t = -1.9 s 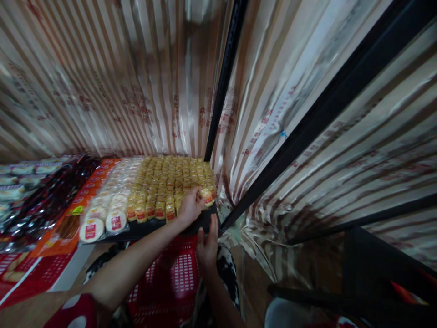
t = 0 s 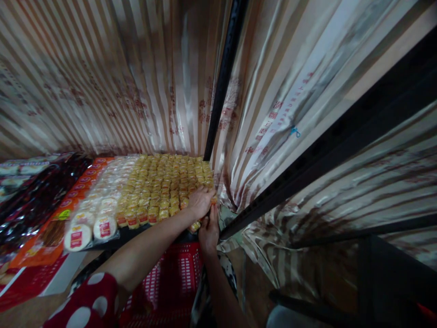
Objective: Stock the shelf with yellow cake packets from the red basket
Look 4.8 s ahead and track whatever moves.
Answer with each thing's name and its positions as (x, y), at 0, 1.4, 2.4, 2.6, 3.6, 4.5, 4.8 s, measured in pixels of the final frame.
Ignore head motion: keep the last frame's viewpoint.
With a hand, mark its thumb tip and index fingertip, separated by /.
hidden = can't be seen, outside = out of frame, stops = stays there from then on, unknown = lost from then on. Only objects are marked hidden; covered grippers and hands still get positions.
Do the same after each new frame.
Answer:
yellow cake packet: (195, 226) (190, 221) hidden hidden (190, 216) (194, 208) (193, 205)
left hand: (211, 201)/(213, 197) (187, 228)/(187, 217) (200, 204)/(202, 198) (201, 203)/(202, 197) (183, 243)/(188, 223) (189, 229)/(194, 217) (193, 225)/(195, 215)
right hand: (208, 218)/(211, 204) (201, 222)/(202, 208) (203, 214)/(205, 211) (204, 214)/(204, 210) (190, 222)/(198, 212) (197, 219)/(199, 212) (197, 219)/(200, 210)

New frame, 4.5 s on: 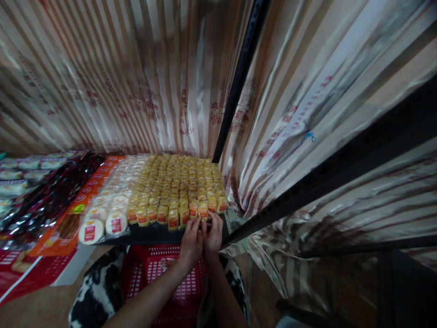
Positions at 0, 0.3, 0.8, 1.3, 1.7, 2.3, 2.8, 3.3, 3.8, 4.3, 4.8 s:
left hand: (198, 230)/(202, 218) (202, 226)/(203, 216) (203, 226)/(201, 213) (204, 226)/(202, 214) (202, 227)/(200, 213) (203, 225)/(201, 213) (201, 223)/(202, 213) (202, 225)/(204, 214) (174, 241)/(177, 228) (172, 233)/(174, 221) (171, 232)/(171, 221)
right hand: (205, 220)/(208, 213) (205, 221)/(208, 212) (206, 223)/(206, 209) (212, 223)/(214, 209) (212, 220)/(215, 206) (214, 220)/(216, 206) (212, 204)/(227, 196) (211, 204)/(226, 196) (200, 215)/(204, 207) (184, 222)/(192, 211) (183, 224)/(192, 213)

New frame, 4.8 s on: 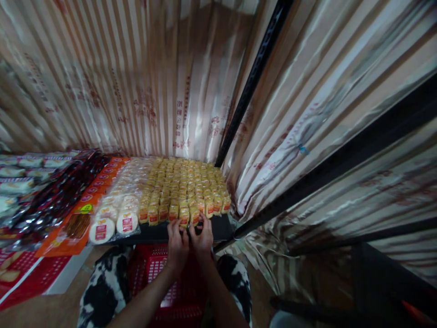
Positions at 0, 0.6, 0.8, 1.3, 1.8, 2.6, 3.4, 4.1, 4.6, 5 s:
yellow cake packet: (195, 216) (219, 214) (224, 209) stops
yellow cake packet: (184, 217) (184, 217) (184, 217) (184, 217) (184, 217) (185, 217) (219, 214) stops
left hand: (183, 230)/(182, 220) (217, 221)/(215, 209) (223, 213)/(223, 209) (227, 212)/(229, 207) (225, 214)/(226, 205) (179, 236)/(178, 223) (214, 223)/(214, 215) (214, 224)/(218, 219) (208, 223)/(208, 213) (206, 222)/(206, 208)
right hand: (194, 223)/(200, 213) (218, 224)/(225, 215) (220, 226)/(228, 215) (218, 226)/(229, 215) unknown

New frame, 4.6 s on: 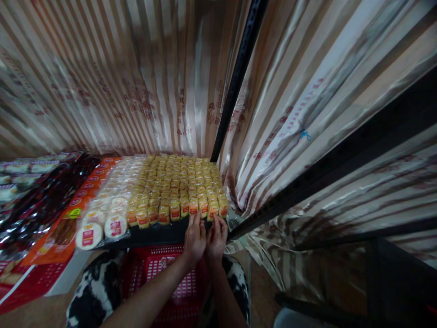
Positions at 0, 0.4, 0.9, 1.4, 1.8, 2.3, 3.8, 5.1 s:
left hand: (200, 224)/(201, 212) (199, 222)/(199, 208) (198, 223)/(200, 205) (195, 228)/(199, 212) (161, 232)/(164, 224) (148, 223)/(151, 219) (153, 217)/(150, 204) unknown
right hand: (213, 228)/(214, 214) (213, 227)/(214, 212) (214, 228)/(213, 213) (213, 229)/(211, 216) (181, 226)/(178, 215) (166, 218)/(166, 210) (142, 170)/(150, 163) (141, 182)/(146, 179)

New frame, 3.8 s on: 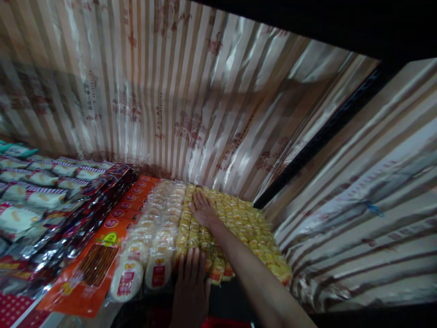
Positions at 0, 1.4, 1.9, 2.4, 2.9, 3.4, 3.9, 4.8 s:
right hand: (190, 204)/(195, 195) (210, 228)/(207, 221) (189, 206)/(184, 201) (190, 180)/(187, 180) (188, 182)/(185, 183) (186, 185)/(184, 185) (187, 185)/(184, 183) (186, 184)/(187, 185)

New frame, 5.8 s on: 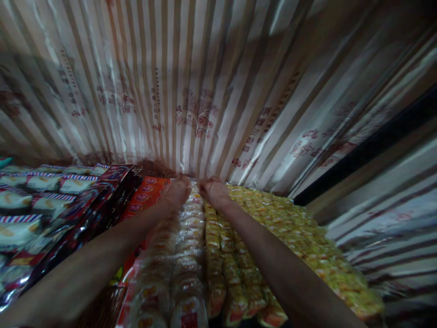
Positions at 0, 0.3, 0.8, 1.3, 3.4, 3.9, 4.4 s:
left hand: (188, 189)/(189, 188) (185, 199)/(187, 201) (188, 193)/(191, 195) (186, 205)/(187, 209) (188, 210)/(187, 209) (184, 209)/(187, 212) (191, 219)/(188, 207)
right hand: (202, 190)/(203, 190) (202, 190)/(201, 190) (201, 197)/(204, 198) (200, 198)/(203, 197) (199, 210)/(199, 207) (195, 225)/(193, 226) (198, 218)/(200, 217)

